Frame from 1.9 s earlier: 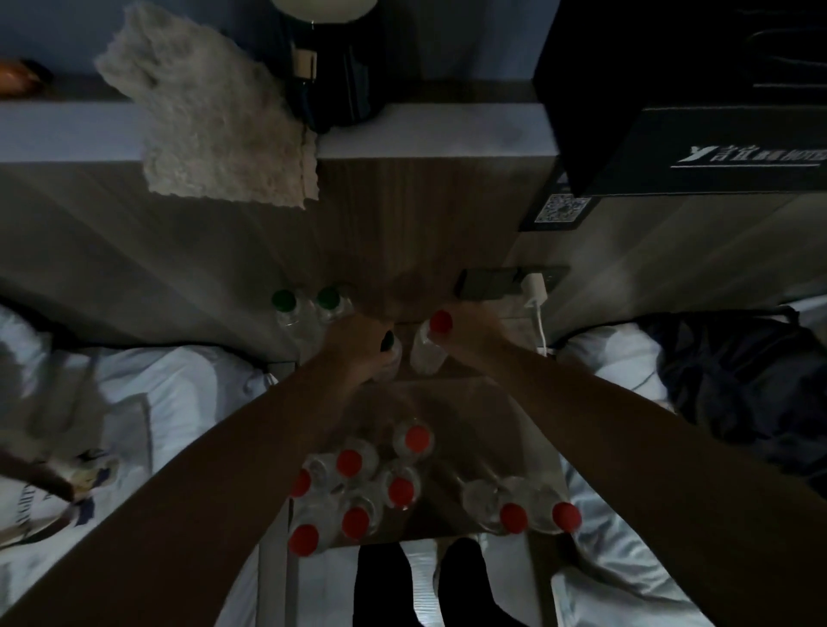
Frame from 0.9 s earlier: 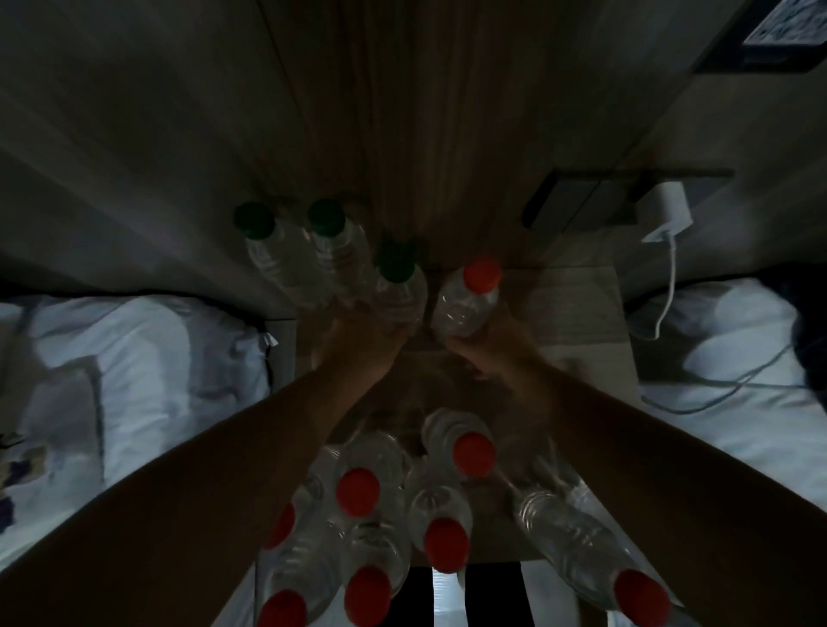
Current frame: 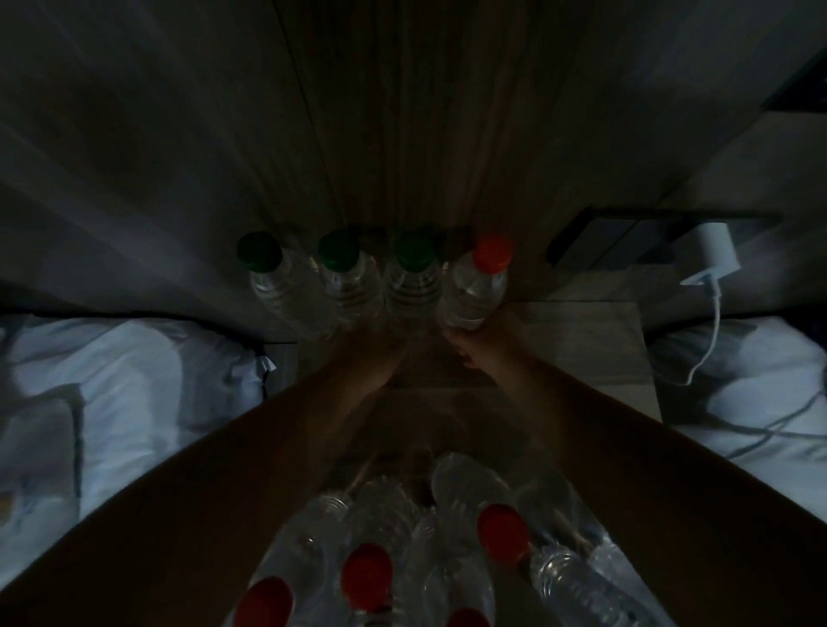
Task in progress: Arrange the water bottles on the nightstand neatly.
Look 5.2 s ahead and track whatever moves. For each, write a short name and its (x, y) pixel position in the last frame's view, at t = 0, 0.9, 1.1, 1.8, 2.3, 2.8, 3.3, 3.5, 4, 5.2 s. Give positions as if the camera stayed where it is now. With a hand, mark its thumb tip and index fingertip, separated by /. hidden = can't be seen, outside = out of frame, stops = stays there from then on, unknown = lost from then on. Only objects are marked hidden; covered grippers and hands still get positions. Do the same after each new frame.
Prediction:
clear water bottle with red cap: (295, 560) (295, 560) (295, 560) (295, 558) (304, 554) (290, 456) (279, 360) (283, 344) (296, 343) (288, 351)
clear water bottle with red cap: (377, 534) (377, 534) (377, 534) (367, 542) (368, 535) (371, 456) (363, 367) (359, 356) (355, 352) (356, 349)
left hand: (406, 333)/(389, 345) (377, 321)/(305, 308) (372, 347)/(319, 342) outside/(278, 599) (291, 616)/(290, 591) (268, 473)/(257, 453) (259, 359)/(251, 367) (266, 337)/(260, 338) (299, 343)/(276, 310) (434, 595)/(396, 494)
right hand: (428, 328)/(455, 320) (407, 328)/(491, 312) (421, 347)/(481, 312) outside/(366, 550) (348, 607)/(361, 558) (342, 483)/(366, 456) (343, 353)/(368, 359) (337, 339)/(363, 352) (327, 339)/(355, 340) (557, 550)/(549, 476)

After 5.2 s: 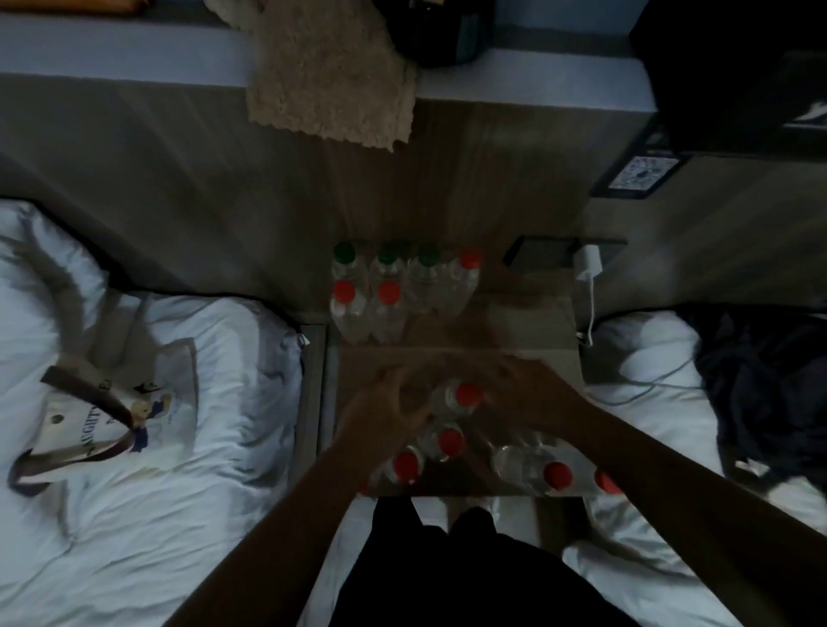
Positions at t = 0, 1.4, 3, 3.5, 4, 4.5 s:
clear water bottle with red cap: (455, 398) (455, 395) (428, 314) stops
clear water bottle with red cap: (592, 473) (580, 436) (466, 313) stops
left hand: (434, 404)/(415, 371) (464, 387)/(453, 380) (437, 334)/(429, 342) unknown
right hand: (490, 391)/(491, 367) (574, 425)/(580, 422) (442, 329)/(457, 321) unknown

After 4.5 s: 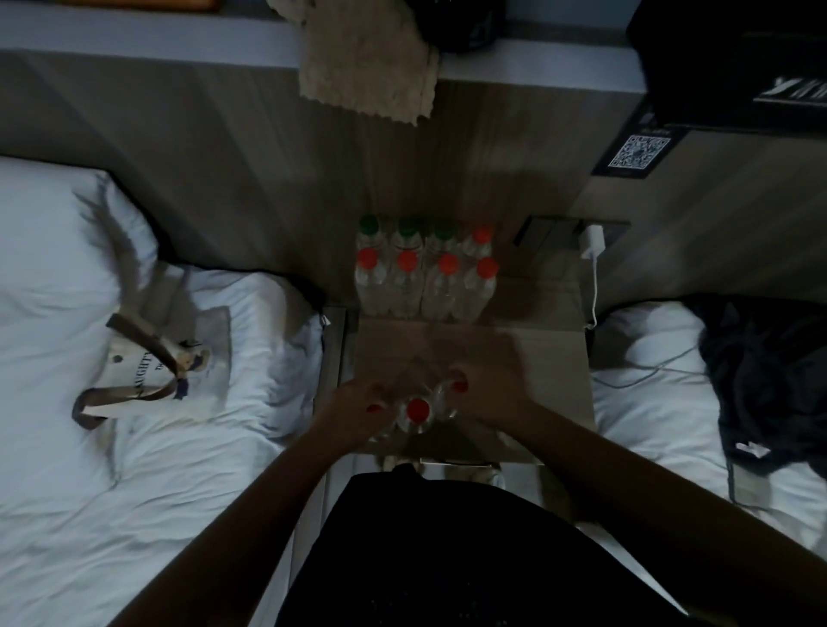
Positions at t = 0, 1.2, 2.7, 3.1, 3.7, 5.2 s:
clear water bottle with red cap: (450, 394) (439, 359) (407, 315) stops
clear water bottle with red cap: (415, 411) (415, 411) (415, 411) (415, 411) (419, 419) (446, 348)
clear water bottle with red cap: (377, 414) (356, 364) (370, 305) stops
clear water bottle with red cap: (528, 430) (528, 430) hidden hidden (516, 427) (486, 354)
left hand: (392, 403)/(389, 389) (358, 362)/(350, 345) (390, 316)/(371, 312) (388, 316)/(360, 300) (433, 390)/(429, 389) (464, 349)/(457, 338)
right hand: (444, 390)/(448, 378) (436, 354)/(445, 339) (383, 314)/(404, 302) (384, 317)/(404, 306) (494, 379)/(499, 369) (473, 354)/(477, 353)

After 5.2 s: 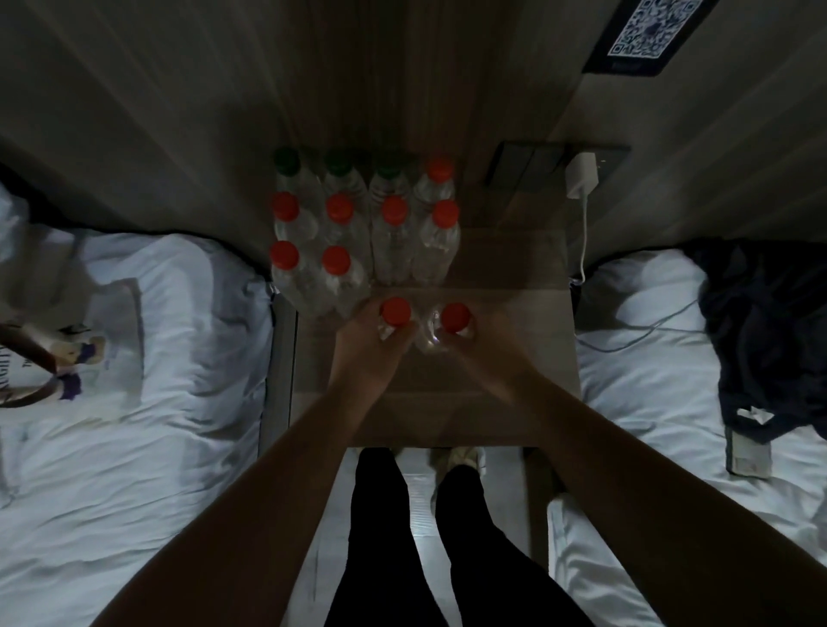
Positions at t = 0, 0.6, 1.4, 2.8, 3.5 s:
clear water bottle with red cap: (394, 322) (391, 309) (394, 281) stops
clear water bottle with red cap: (446, 327) (440, 306) (443, 280) (436, 281) (436, 281)
left hand: (415, 323)/(406, 309) (415, 323)/(387, 297) (399, 310)/(394, 310) (346, 316)/(290, 272) (353, 325)/(286, 297)
right hand: (426, 330)/(435, 326) (424, 330)/(431, 306) (434, 307)/(437, 320) (393, 322)/(445, 277) (388, 337)/(453, 307)

